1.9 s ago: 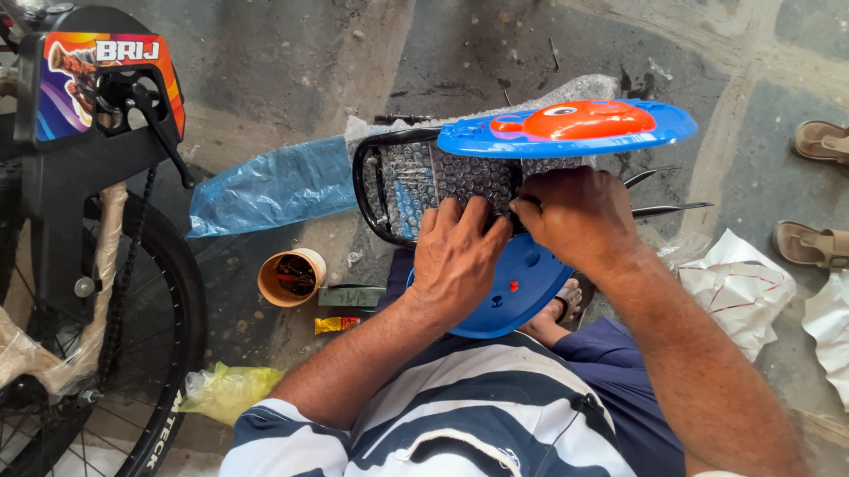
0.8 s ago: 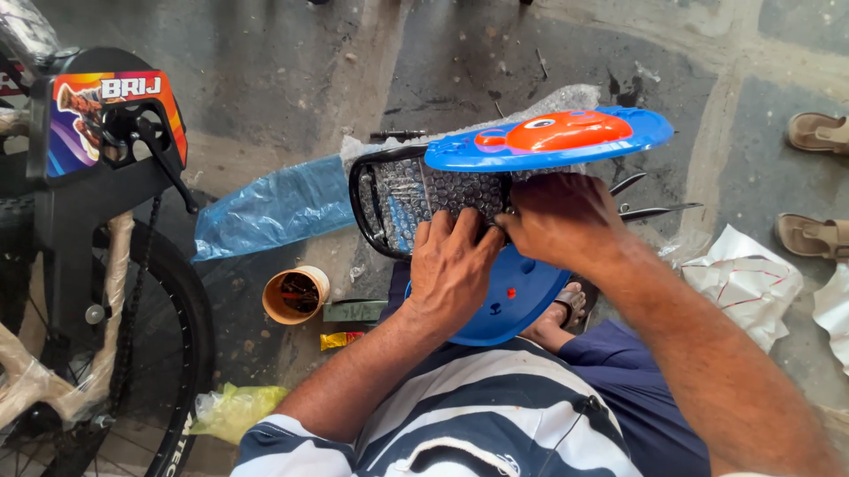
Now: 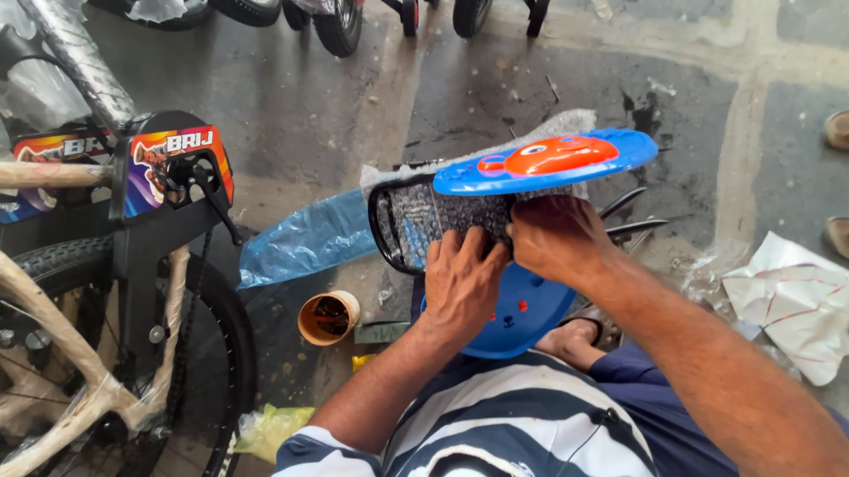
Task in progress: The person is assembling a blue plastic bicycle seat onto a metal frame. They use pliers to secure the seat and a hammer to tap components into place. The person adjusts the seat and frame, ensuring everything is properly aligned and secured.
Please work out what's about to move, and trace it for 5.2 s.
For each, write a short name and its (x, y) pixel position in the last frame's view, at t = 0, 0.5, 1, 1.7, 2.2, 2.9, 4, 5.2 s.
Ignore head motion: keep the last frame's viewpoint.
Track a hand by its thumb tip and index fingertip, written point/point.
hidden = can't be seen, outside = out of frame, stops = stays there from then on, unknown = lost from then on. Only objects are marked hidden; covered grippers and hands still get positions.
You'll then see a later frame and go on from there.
bicycle carrier seat with black frame and blue bear side guards: (480, 219) (502, 236) (503, 257) (495, 242) (499, 245) (506, 248) stops
left hand: (499, 264)/(502, 257) (468, 271)/(471, 249) (450, 268)/(464, 245) (450, 279)/(457, 253) (446, 210)/(445, 143) (457, 186)/(451, 164) (479, 217)/(460, 204) (491, 242)/(475, 229)
right hand: (511, 233)/(528, 229) (643, 238)/(656, 188) (585, 306)/(586, 228) (588, 287)/(581, 244) (584, 267)/(583, 229) (586, 262)/(595, 216) (542, 248)/(536, 220) (539, 236)/(539, 228)

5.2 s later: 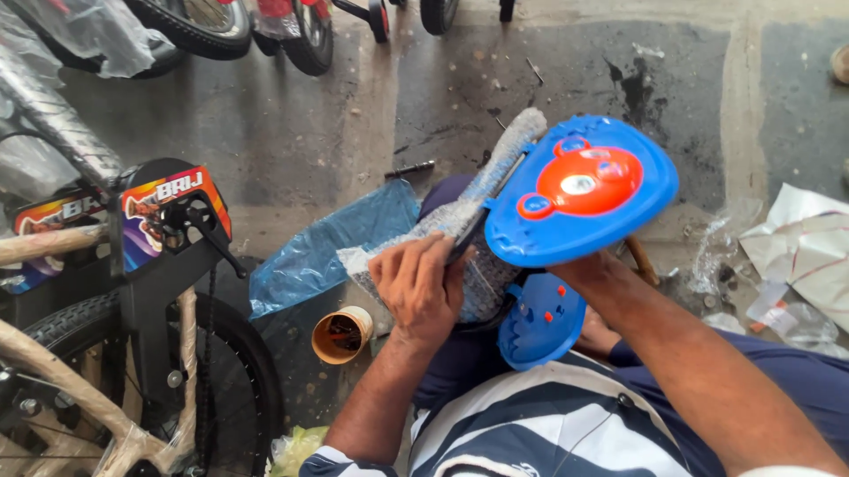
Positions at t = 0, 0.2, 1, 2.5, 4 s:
bicycle carrier seat with black frame and blue bear side guards: (488, 252) (493, 250) (501, 251) (489, 246) (462, 219)
left hand: (468, 250)/(449, 240) (465, 247)/(445, 237) (488, 251)/(468, 215) (454, 253)/(419, 238) (382, 235)/(365, 224)
right hand: (523, 231)/(521, 223) (520, 231)/(520, 221) (509, 236)/(504, 221) (524, 248)/(530, 245) (568, 263)/(591, 227)

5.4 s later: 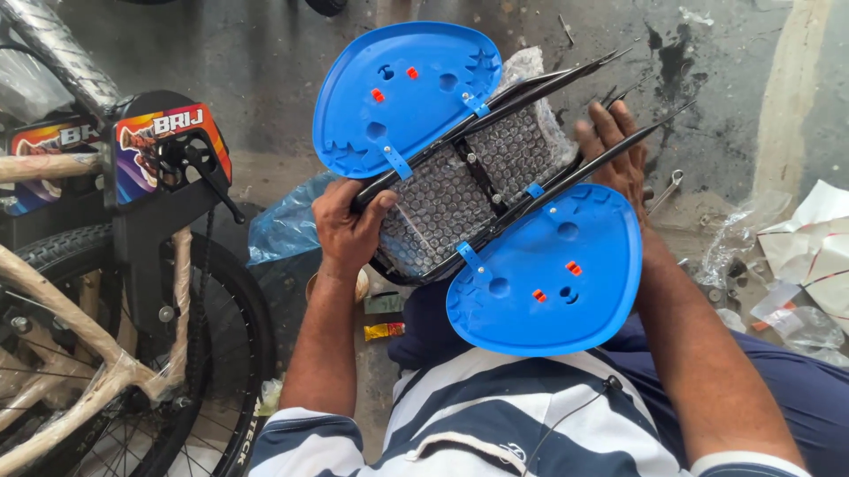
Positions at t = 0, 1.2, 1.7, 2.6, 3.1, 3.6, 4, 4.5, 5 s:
bicycle carrier seat with black frame and blue bear side guards: (478, 175) (484, 179) (476, 179) (481, 180) (474, 178) (462, 194) (462, 178) (476, 181) (382, 150)
left hand: (399, 194)/(380, 183) (407, 195)/(387, 185) (435, 274)/(367, 194) (453, 269)/(441, 243) (404, 214)/(355, 175) (392, 198)/(372, 179) (409, 201)/(384, 182) (415, 205)/(390, 192) (315, 195)/(301, 200)
right hand: (561, 175)/(580, 129) (556, 179)/(571, 149) (556, 178)/(565, 149) (553, 188)/(569, 155) (562, 182)/(572, 144) (538, 228)/(547, 211) (497, 217)/(505, 213) (498, 219)/(501, 207) (656, 180)/(661, 178)

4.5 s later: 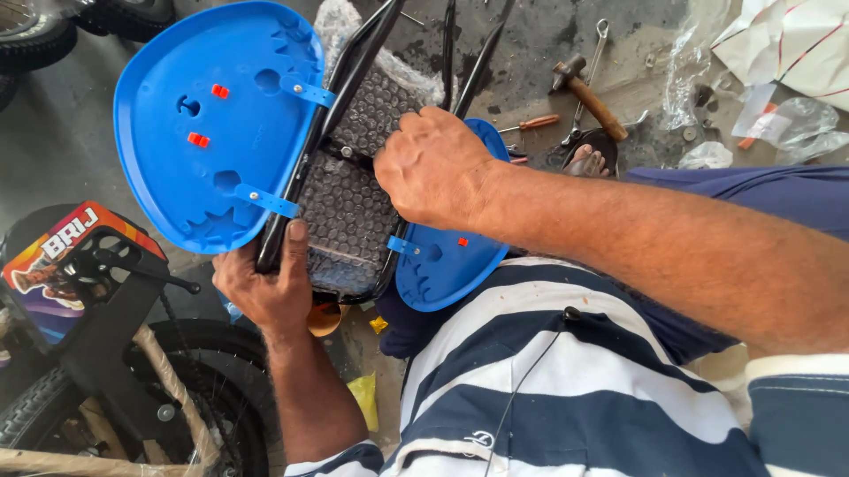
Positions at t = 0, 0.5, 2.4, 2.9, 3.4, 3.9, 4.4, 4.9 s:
bicycle carrier seat with black frame and blue bear side guards: (356, 159) (256, 169) (248, 159) (220, 135) (189, 107) (236, 112) (251, 113) (243, 119)
left hand: (303, 218)/(278, 215) (204, 257)/(201, 264) (205, 253)/(166, 281) unknown
right hand: (398, 186)/(397, 172) (563, 48)/(568, 42) (635, 78)/(645, 71) (725, 153)/(743, 152) (605, 209)/(607, 208) (585, 154)/(585, 151) (678, 114)/(688, 112) (706, 31)/(722, 27)

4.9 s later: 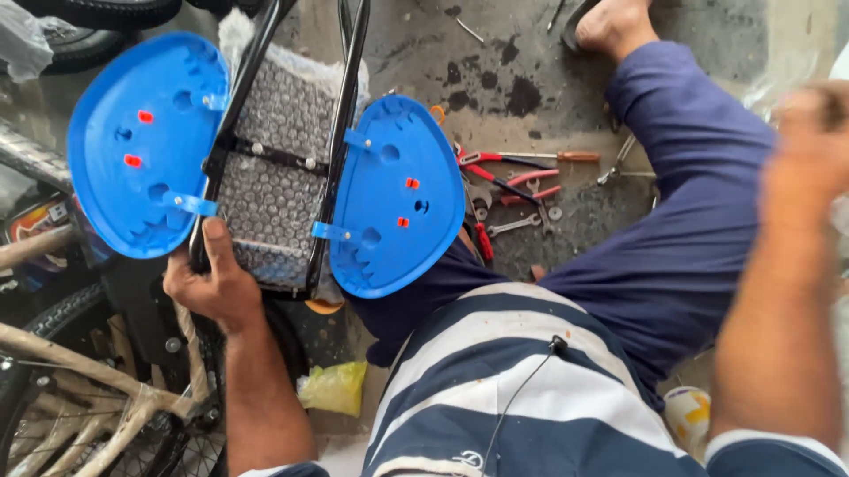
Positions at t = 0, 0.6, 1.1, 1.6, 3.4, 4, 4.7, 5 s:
bicycle carrier seat with black frame and blue bear side guards: (279, 156) (264, 201) (275, 203) (278, 209) (247, 154) (254, 160) (333, 137) (375, 129)
silver L-shaped socket wrench: (642, 175) (642, 175) (642, 175) (642, 175) (642, 175) (642, 175) (606, 170) (584, 168)
left hand: (209, 221)/(202, 216) (204, 274)/(185, 286) (210, 277)/(176, 283) (209, 286)/(177, 297) (226, 211)/(194, 211) (228, 214)/(198, 209) (248, 184)/(225, 182) (320, 140)/(290, 145)
right hand: (790, 112)/(811, 111) (560, 169)/(574, 150) (546, 201)/(546, 193) (552, 202)/(555, 199) (587, 258)/(592, 239) (610, 202)/(623, 178) (637, 169)/(645, 158) (744, 174)/(739, 179)

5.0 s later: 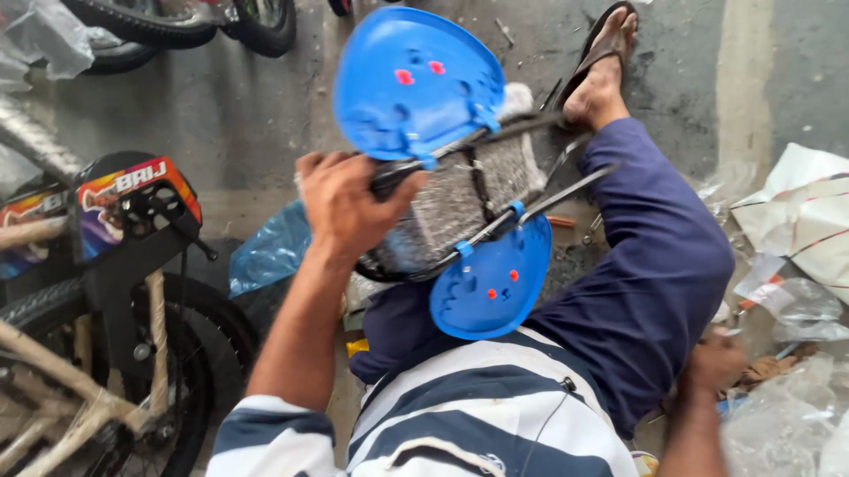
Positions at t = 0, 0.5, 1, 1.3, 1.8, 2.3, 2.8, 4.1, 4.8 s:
bicycle carrier seat with black frame and blue bear side guards: (475, 183) (463, 199) (451, 194) (449, 192) (449, 195) (454, 200) stops
silver L-shaped socket wrench: (603, 246) (580, 236) (585, 122) (576, 105) (576, 117) (569, 121) (552, 114) (556, 114) (581, 164)
left hand: (425, 182)/(385, 178) (425, 192)/(390, 174) (421, 195)/(385, 177) (416, 195)/(382, 181) (416, 197)/(382, 181) (417, 199)/(381, 186) stops
right hand: (717, 278)/(711, 281) (566, 255)/(571, 244) (508, 216)/(509, 210) (519, 205)/(515, 205) (510, 210)/(507, 203) (502, 215)/(501, 204) (512, 207)/(509, 205) (510, 212)/(509, 210) (507, 226)/(511, 212)

